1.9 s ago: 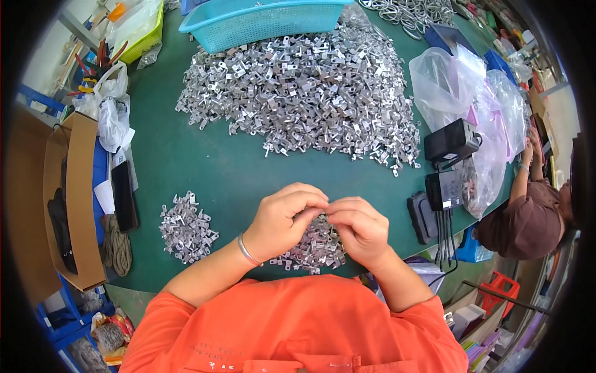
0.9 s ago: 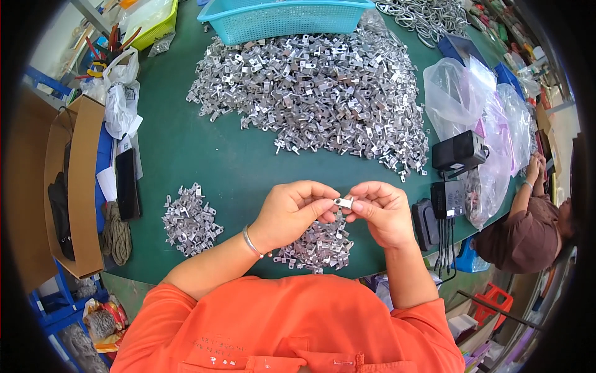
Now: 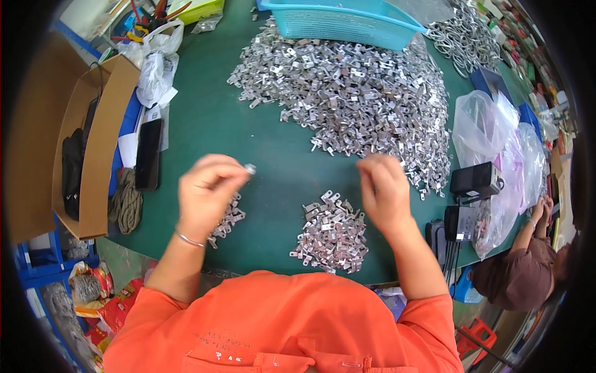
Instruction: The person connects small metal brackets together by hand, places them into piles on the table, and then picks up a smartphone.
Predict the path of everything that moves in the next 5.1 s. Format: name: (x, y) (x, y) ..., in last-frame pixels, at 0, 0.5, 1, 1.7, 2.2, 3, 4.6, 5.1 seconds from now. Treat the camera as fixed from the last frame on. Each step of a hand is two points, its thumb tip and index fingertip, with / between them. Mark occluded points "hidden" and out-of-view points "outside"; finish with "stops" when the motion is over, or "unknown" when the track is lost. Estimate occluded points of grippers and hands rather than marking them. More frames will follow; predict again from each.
small metal bracket: hidden (360, 156) (350, 195) hidden hidden hidden hidden hidden
small metal bracket: hidden hidden hidden hidden (401, 141) (361, 196) hidden hidden
small metal bracket: hidden hidden hidden hidden hidden hidden (373, 197) (363, 208)
left hand: (242, 178)/(243, 175) (203, 183)/(204, 177) (342, 206)/(343, 193) (324, 213)/(338, 217) (325, 208)/(342, 203) (354, 202)/(359, 188) (335, 204)/(340, 191) (353, 216)/(356, 200)
right hand: (366, 172)/(363, 165) (366, 154)/(365, 148) (357, 200)/(359, 193) (383, 195)/(379, 186) (405, 146)/(409, 143) (366, 201)/(371, 194) (379, 201)/(381, 196) (372, 208)/(369, 202)

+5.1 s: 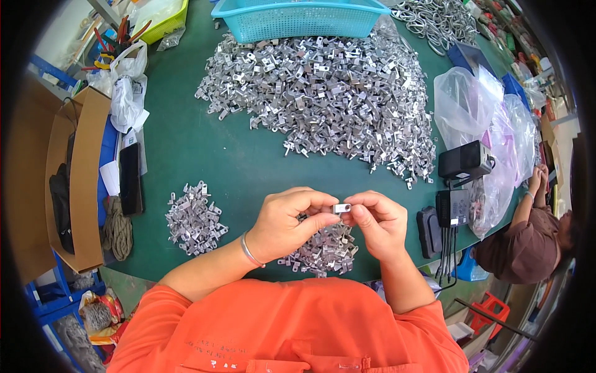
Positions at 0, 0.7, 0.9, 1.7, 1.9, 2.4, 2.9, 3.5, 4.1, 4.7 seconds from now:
small metal bracket: (342, 208) (341, 213) (338, 215) (333, 215) (334, 216) (333, 208) (333, 220) hidden hidden hidden
small metal bracket: hidden hidden hidden hidden hidden hidden hidden (374, 164) (347, 201) (334, 216)
left hand: (333, 218)/(334, 201) (332, 221)/(335, 207) (329, 223)/(334, 205) (329, 220)/(331, 207) (327, 225)/(332, 210) (325, 212)/(331, 200) (325, 225)/(332, 213) (180, 209)/(177, 206) (320, 184)/(333, 183) (327, 216)/(329, 211)
right hand: (351, 208)/(348, 201) (348, 212)/(346, 209) (343, 217)/(346, 212) (342, 217)/(343, 212) (342, 218)/(343, 215) (344, 207)/(341, 201) (343, 219)/(341, 219) (377, 166)/(380, 163) (358, 191)/(352, 189) (345, 224)/(344, 225)

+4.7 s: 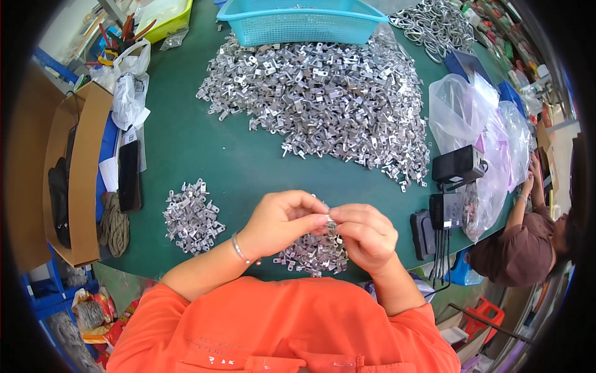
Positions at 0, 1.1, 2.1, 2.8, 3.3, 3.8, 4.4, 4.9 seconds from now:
small metal bracket: hidden hidden hidden (319, 212) (324, 220) (327, 225) hidden hidden
small metal bracket: hidden hidden hidden hidden hidden hidden (375, 170) (333, 220)
left hand: (322, 217)/(325, 212) (218, 193)/(219, 186) (286, 226)/(291, 219) (308, 219)/(312, 208) (315, 231)/(318, 211) (315, 233)/(320, 219) (312, 228)/(317, 223) (329, 227)/(329, 211)
right hand: (340, 225)/(339, 225) (370, 172)/(372, 171) (360, 184)/(361, 180) (333, 208)/(332, 197) (335, 222)/(332, 218) (332, 229)/(336, 224) (375, 177)/(382, 176) (340, 222)/(346, 220)

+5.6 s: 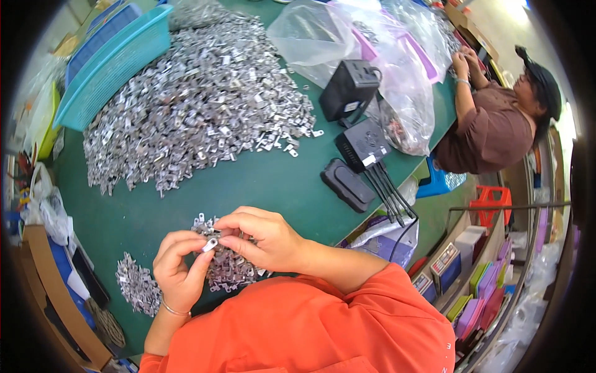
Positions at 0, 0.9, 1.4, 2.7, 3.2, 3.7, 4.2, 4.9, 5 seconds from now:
small metal bracket: (210, 244) (223, 257) (224, 254) (198, 243) (200, 242) (202, 246) hidden hidden hidden
left hand: (212, 252)/(204, 244) (223, 265)/(215, 253) (224, 262)/(217, 252) (192, 247)/(184, 241) (202, 250)/(190, 239) (203, 253)/(192, 242) (197, 254)/(189, 246) (204, 256)/(201, 250) (207, 256)/(203, 251)
right hand: (224, 241)/(220, 227) (391, 172)/(388, 167) (388, 170)/(386, 165) (209, 248)/(210, 238) (213, 243)/(209, 231) (212, 248)/(209, 237) (253, 184)/(257, 182) (277, 143)/(279, 140) (268, 154)/(271, 148)

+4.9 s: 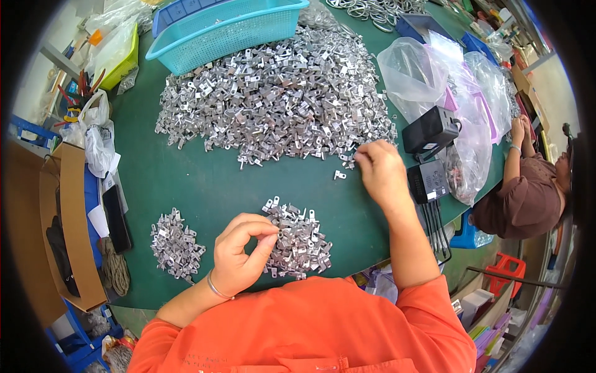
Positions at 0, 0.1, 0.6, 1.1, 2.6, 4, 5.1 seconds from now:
small metal bracket: hidden hidden (343, 167) (339, 175) (294, 219) hidden hidden
left hand: (271, 237)/(272, 230) (274, 238)/(274, 231) (274, 238)/(275, 231) (290, 224)/(292, 207) (284, 217)/(286, 210) (278, 217)/(276, 204) (274, 224)/(276, 215)
right hand: (360, 156)/(363, 154) (349, 163)/(353, 159) (350, 172)/(353, 165) (346, 182)/(348, 174) (298, 223)/(297, 205) (320, 198)/(320, 194) (303, 136)/(306, 128)

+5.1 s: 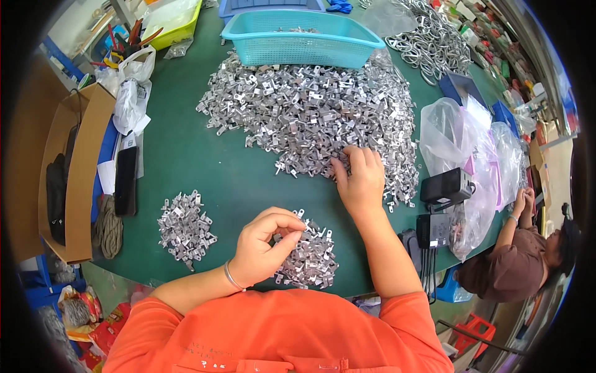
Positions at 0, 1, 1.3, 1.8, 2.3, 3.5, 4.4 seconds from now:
small metal bracket: hidden hidden hidden hidden (333, 200) (289, 208) (307, 224)
left hand: (297, 233)/(302, 227) (297, 235)/(301, 229) (282, 226)/(287, 219) (287, 224)/(296, 203) (291, 228)/(295, 210) (275, 206)/(281, 202) (297, 233)/(302, 217)
right hand: (339, 160)/(345, 155) (345, 196)/(346, 193) (363, 136)/(365, 130) (306, 240)/(298, 225) (339, 205)/(343, 203) (311, 217)/(303, 208) (313, 232)/(318, 224)

